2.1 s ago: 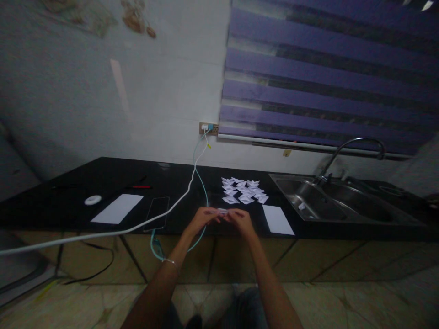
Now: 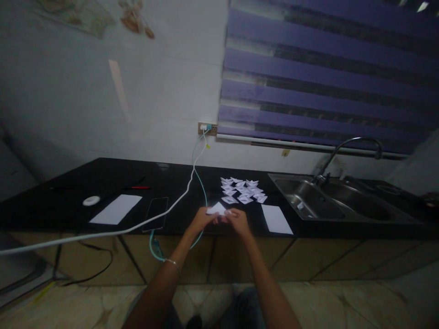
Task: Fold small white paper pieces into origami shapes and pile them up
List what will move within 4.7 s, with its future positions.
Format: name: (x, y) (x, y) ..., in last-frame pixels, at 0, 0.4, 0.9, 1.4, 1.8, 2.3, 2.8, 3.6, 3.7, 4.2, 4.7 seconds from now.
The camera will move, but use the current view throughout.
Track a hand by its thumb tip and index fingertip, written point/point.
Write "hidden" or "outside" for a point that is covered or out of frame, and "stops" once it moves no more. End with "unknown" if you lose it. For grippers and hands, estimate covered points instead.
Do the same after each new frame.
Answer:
left hand: (221, 213)/(218, 219) (220, 213)/(219, 223) (215, 205)/(220, 219) (211, 212)/(211, 209) (214, 210)/(214, 206) (215, 210)/(214, 207) (216, 209)/(215, 205) (220, 215)/(218, 217) (219, 213)/(217, 216) stops
right hand: (226, 213)/(224, 214) (227, 213)/(225, 214) (230, 209)/(228, 209) (227, 214)/(221, 214) (224, 220)/(222, 215) (226, 220)/(221, 219) (224, 221)/(222, 217) (224, 214)/(227, 214) (226, 213)/(227, 213) (221, 216)/(219, 218) (221, 218)/(219, 222)

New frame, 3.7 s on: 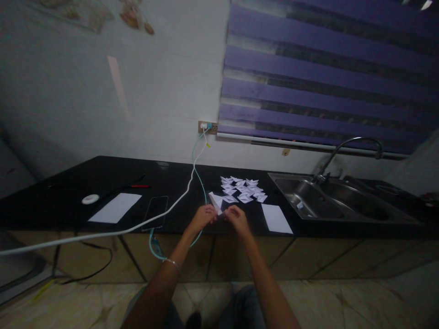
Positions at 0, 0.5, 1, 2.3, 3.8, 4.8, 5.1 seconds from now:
folded white paper: (217, 204) (217, 204) (219, 206) (219, 217) (216, 224) stops
right hand: (226, 212)/(227, 213) (221, 215)/(219, 217) (221, 217)/(218, 222) (224, 213)/(223, 217) (223, 217)/(223, 220) (222, 215)/(220, 214) (222, 215)/(220, 216)

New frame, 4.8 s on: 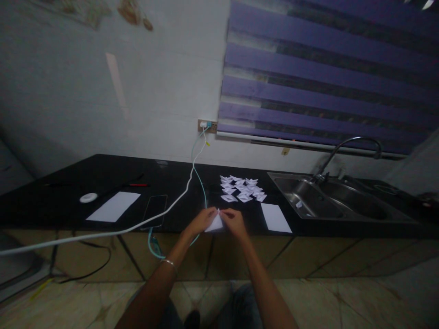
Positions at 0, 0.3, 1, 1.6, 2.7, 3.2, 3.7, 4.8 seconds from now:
folded white paper: (216, 223) (218, 223) (225, 211) (225, 210) (223, 207) (223, 208) (216, 211) (222, 214)
left hand: (219, 213)/(218, 219) (220, 214)/(218, 220) (219, 212)/(215, 225) (216, 207)/(214, 217) (219, 211)/(223, 210) (219, 213)/(223, 207) (215, 210)/(219, 206) (217, 209)/(221, 210)
right hand: (222, 214)/(219, 213) (221, 215)/(220, 215) (233, 206)/(234, 212) (233, 208)/(234, 211) (220, 212)/(219, 216) (217, 218)/(214, 219) (218, 217)/(218, 222) (228, 217)/(224, 212)

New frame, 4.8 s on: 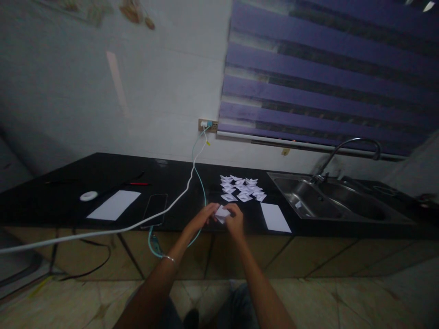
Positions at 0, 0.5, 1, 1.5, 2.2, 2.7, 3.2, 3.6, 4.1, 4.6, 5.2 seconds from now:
left hand: (217, 208)/(221, 209) (220, 214)/(220, 216) (215, 209)/(214, 209) (219, 211)/(219, 214) (221, 213)/(221, 220) (217, 207)/(216, 219) (216, 206)/(218, 213) (211, 205)/(213, 204) (215, 211)/(214, 208) stops
right hand: (228, 217)/(224, 211) (220, 218)/(225, 201) (224, 212)/(220, 207) (219, 215)/(218, 218) (222, 210)/(223, 210) (223, 212)/(222, 216) (222, 216)/(221, 210) (221, 218)/(221, 208) (224, 212)/(221, 210) (225, 211)/(224, 211) (226, 211)/(224, 213)

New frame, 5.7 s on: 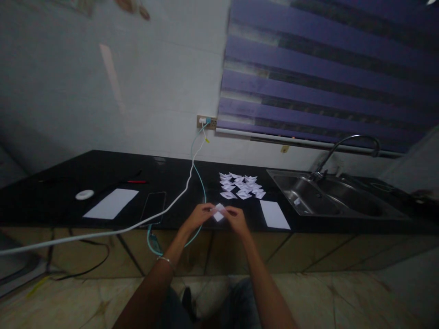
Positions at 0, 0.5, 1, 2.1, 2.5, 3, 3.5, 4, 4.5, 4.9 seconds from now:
left hand: (217, 211)/(219, 212) (217, 210)/(216, 201) (218, 209)/(217, 210) (220, 211)/(220, 216) (218, 208)/(219, 213) (218, 207)/(220, 210) (216, 205)/(217, 207) (217, 207)/(216, 212) (217, 209)/(217, 213) (221, 211)/(219, 216)
right hand: (223, 211)/(220, 212) (222, 211)/(225, 207) (224, 209)/(223, 208) (222, 212)/(221, 210) (221, 213)/(222, 207) (219, 211)/(219, 209) (223, 211)/(224, 203) (223, 210)/(225, 204) (221, 213)/(224, 206) (223, 212)/(228, 208)

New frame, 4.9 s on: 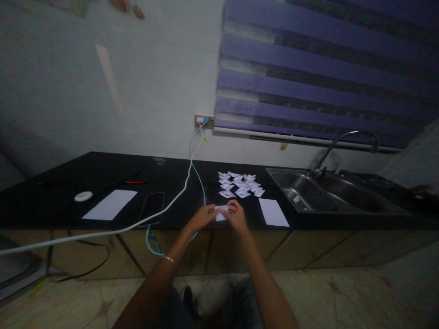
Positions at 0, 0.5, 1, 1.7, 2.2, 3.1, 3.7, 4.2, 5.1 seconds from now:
left hand: (220, 209)/(218, 214) (218, 207)/(218, 212) (219, 209)/(221, 206) (216, 209)/(220, 208) (215, 210)/(219, 202) (214, 207)/(218, 204) (214, 208)/(215, 213) stops

